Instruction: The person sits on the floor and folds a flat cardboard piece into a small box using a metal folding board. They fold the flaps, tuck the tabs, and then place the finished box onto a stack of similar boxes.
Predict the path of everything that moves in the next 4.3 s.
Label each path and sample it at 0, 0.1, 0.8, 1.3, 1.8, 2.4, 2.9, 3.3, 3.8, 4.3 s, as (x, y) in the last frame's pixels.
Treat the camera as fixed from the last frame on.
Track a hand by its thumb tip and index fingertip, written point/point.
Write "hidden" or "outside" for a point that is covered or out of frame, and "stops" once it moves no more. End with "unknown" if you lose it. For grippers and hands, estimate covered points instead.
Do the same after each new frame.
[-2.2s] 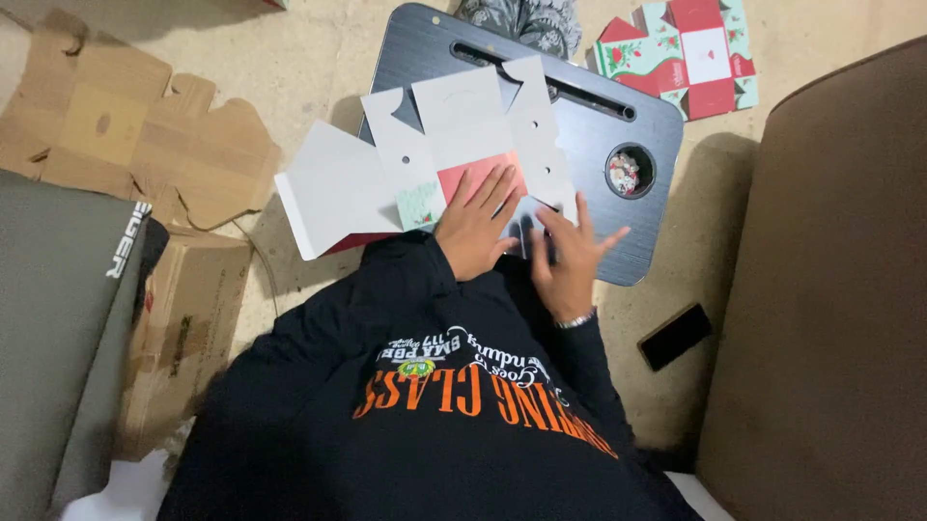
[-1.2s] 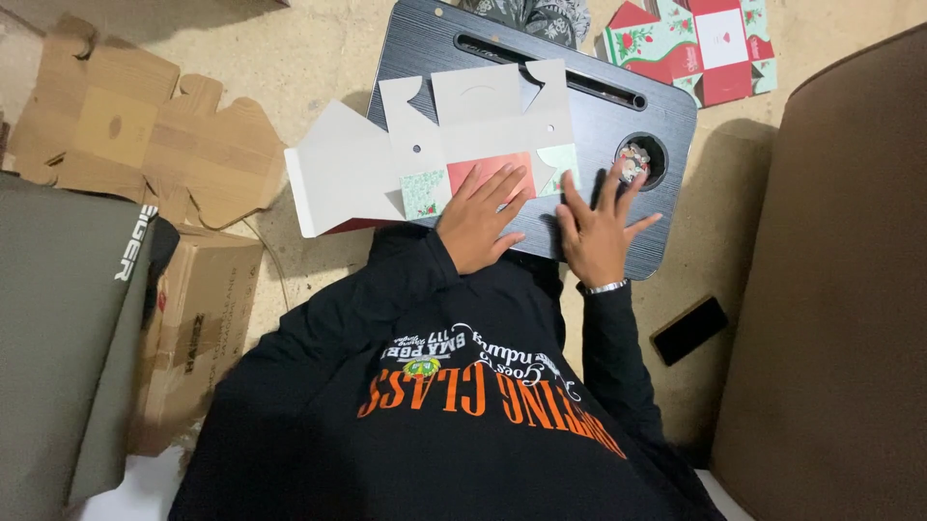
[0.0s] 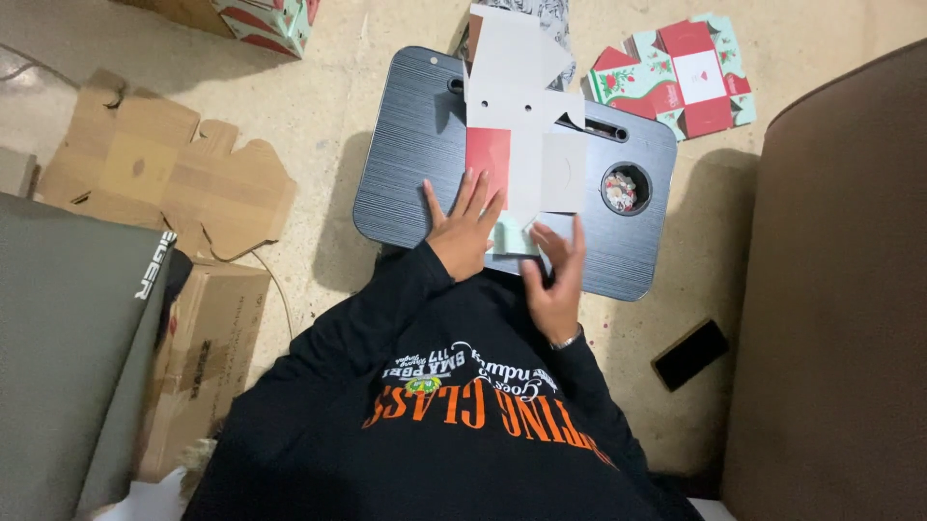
red and mint floral cardboard box: (521, 133) (521, 131) (524, 134) (547, 155) (544, 159) (535, 164) (511, 176) stops
left hand: (491, 243)/(503, 193) (489, 239)/(501, 183) (512, 228)/(513, 194) (488, 246)/(505, 217) (478, 250)/(502, 222) (460, 251)/(492, 217) (522, 257)/(520, 201) stops
right hand: (522, 260)/(582, 216) (500, 266)/(558, 214) (502, 282)/(551, 210) (558, 285)/(624, 232) (511, 291)/(549, 212) (527, 232)/(575, 165) (560, 242)/(605, 197) (609, 252)/(629, 204) (524, 239)/(548, 172) (534, 233)/(574, 174)

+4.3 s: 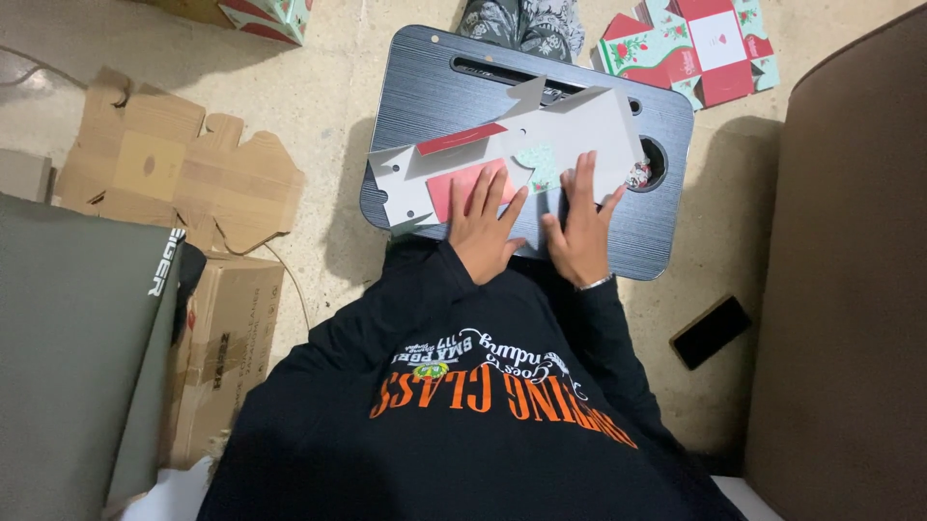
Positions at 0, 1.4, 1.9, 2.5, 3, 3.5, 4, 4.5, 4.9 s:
red and mint floral cardboard box: (510, 156) (473, 163) (474, 162) (463, 154) (457, 145) (463, 136) (503, 127) (509, 144) (540, 158)
left hand: (525, 239)/(526, 188) (529, 250)/(533, 202) (531, 255)/(534, 201) (530, 238)/(509, 208) (526, 227)/(507, 196) (521, 226)/(516, 185) (471, 187)/(466, 157) (454, 159)/(423, 124) (485, 181)/(475, 157)
right hand: (540, 218)/(580, 155) (534, 240)/(573, 165) (553, 235)/(604, 176) (565, 236)/(617, 187) (520, 269)/(547, 212) (523, 238)/(548, 192) (579, 200)/(597, 176) (541, 188)/(545, 174) (542, 187)/(547, 176)

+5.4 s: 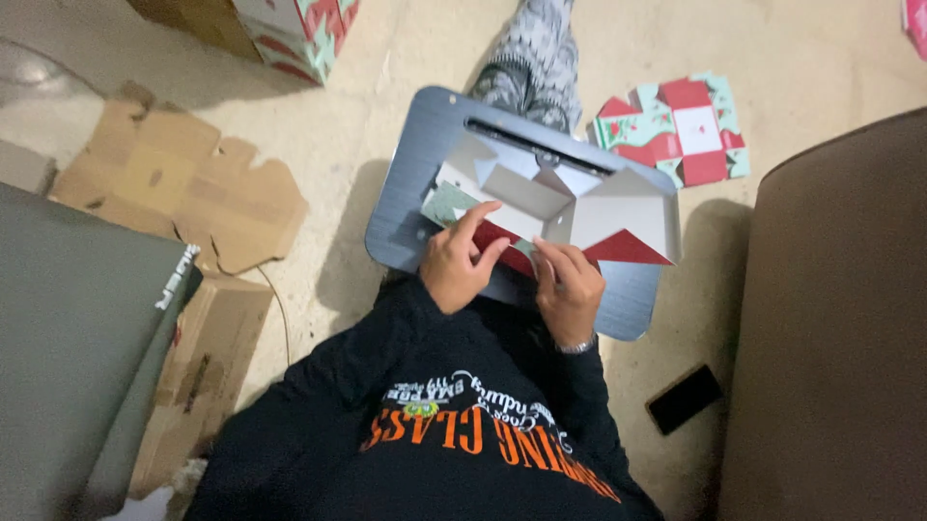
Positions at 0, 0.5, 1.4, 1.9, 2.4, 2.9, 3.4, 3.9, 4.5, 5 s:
red and mint floral cardboard box: (543, 217) (567, 238) (561, 239) (523, 174) (522, 155) (518, 172) (510, 210) (524, 221) (507, 222) (516, 208)
left hand: (508, 244)/(498, 206) (477, 220)/(459, 176) (506, 260)/(517, 237) (541, 351)/(576, 311) (489, 204)/(505, 187) (500, 213)/(498, 207) (506, 239)/(499, 231) (521, 245)/(526, 195) (520, 244)/(516, 203) (504, 236)/(527, 224)
right hand: (537, 253)/(533, 240) (580, 257)/(578, 244) (541, 260)/(531, 253) (586, 231)/(575, 215) (478, 232)/(510, 197) (568, 225)/(563, 217) (549, 246)/(544, 232) (577, 254)/(591, 223) (559, 260)/(572, 230) (541, 256)/(541, 235)

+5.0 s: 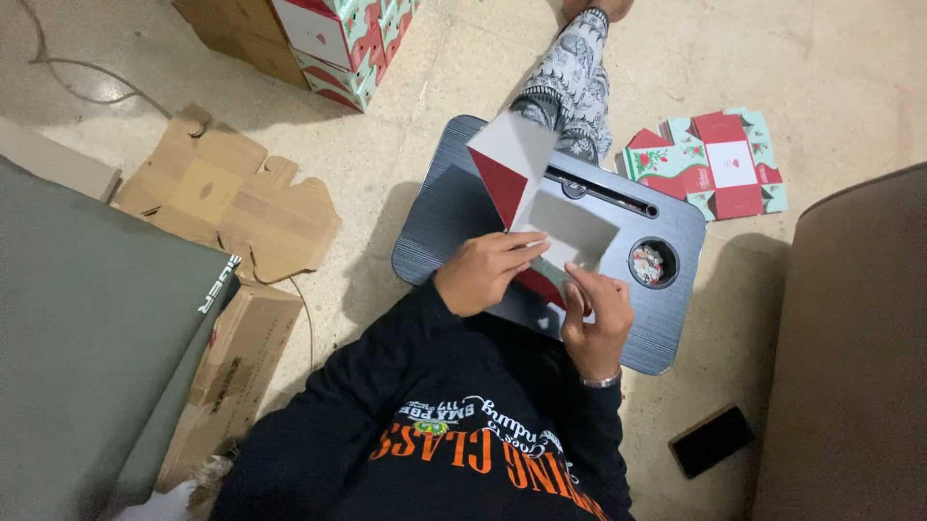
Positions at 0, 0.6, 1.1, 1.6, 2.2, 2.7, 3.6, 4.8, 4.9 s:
red and mint floral cardboard box: (543, 232) (572, 217) (582, 227) (577, 256) (559, 236) stops
left hand: (530, 258)/(554, 247) (498, 220)/(510, 209) (556, 159)/(561, 144) (544, 253)/(559, 197) (528, 235)/(541, 204) (510, 241)/(533, 220) (521, 247)/(531, 235) (520, 278)/(524, 234) (526, 275)/(517, 198)
right hand: (566, 280)/(567, 259) (640, 274)/(639, 268) (647, 216)/(696, 175) (609, 241)/(633, 201) (600, 244)/(613, 229) (588, 256)/(604, 243) (568, 280)/(589, 249) (563, 295)/(617, 244) (561, 291)/(615, 239)

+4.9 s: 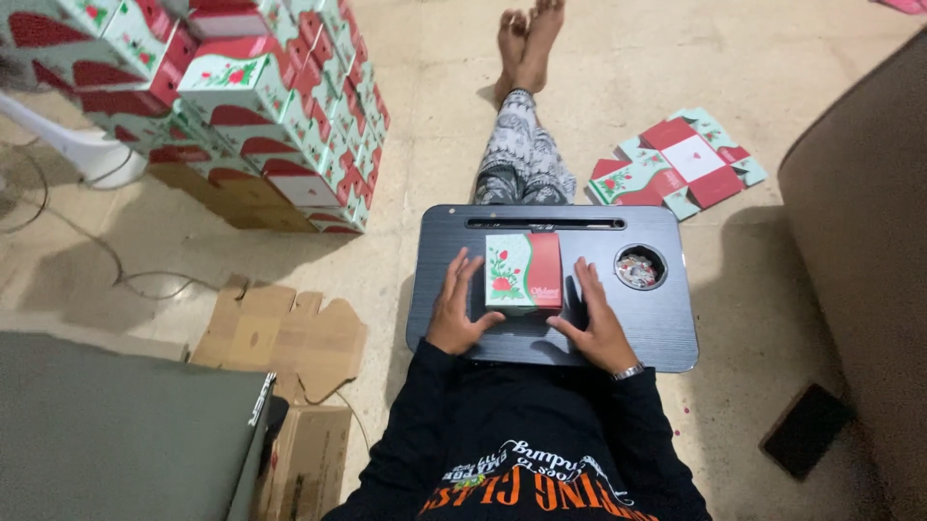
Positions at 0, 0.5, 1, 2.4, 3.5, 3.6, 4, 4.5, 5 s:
red and mint floral cardboard box: (523, 274) (537, 275) (517, 277) (294, 135) (208, 45) (203, 43) (203, 43) hidden hidden
left hand: (508, 316)/(480, 257) (522, 344)/(503, 281) (523, 350)/(479, 259) (342, 174)/(257, 153) (250, 71)/(146, 63) (268, 84)/(159, 84) (454, 231)/(418, 202) (467, 216)/(451, 191) (502, 193)/(499, 179)
right hand: (548, 321)/(575, 261) (565, 302)/(579, 263) (554, 290)/(560, 255) (559, 279)/(557, 258) (558, 283)/(557, 263) (557, 281)/(555, 262) (556, 281)/(555, 262) (598, 196)/(596, 169) (586, 179)/(584, 133)

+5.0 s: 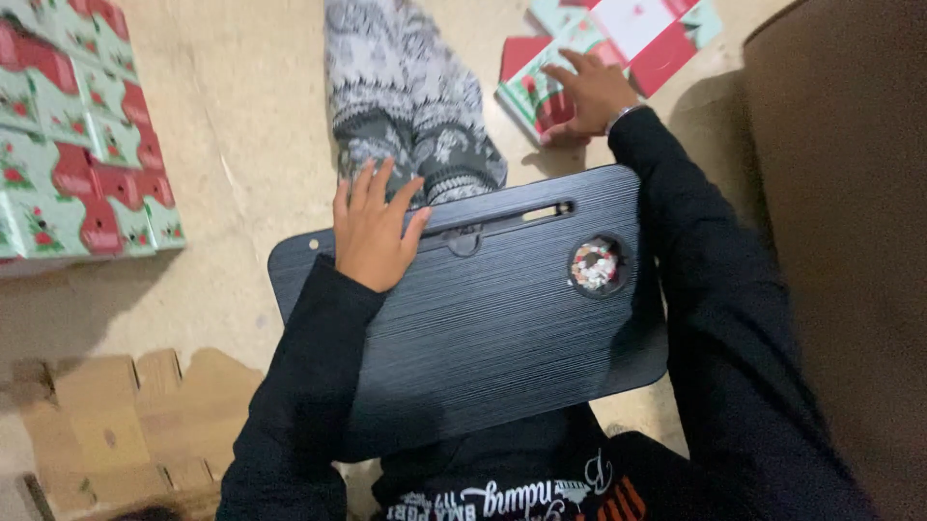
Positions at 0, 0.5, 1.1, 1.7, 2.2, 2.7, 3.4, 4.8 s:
flat red and mint box blank: (616, 36) (632, 77) (665, 102) (686, 36) (682, 13) (507, 164) (510, 244) (484, 297)
left hand: (425, 211)/(419, 181) (446, 197)/(441, 173) (467, 214)/(464, 170) (469, 220)/(468, 185) (471, 218)/(459, 161) (385, 166)/(377, 141) (499, 378)/(511, 337) (526, 418)/(496, 352)
right hand: (545, 144)/(542, 66) (559, 150)/(559, 86) (608, 150)/(602, 139) (691, 19)/(676, 21) outside (655, 192)/(654, 130) (688, 331)/(670, 319) (535, 378)/(553, 317)

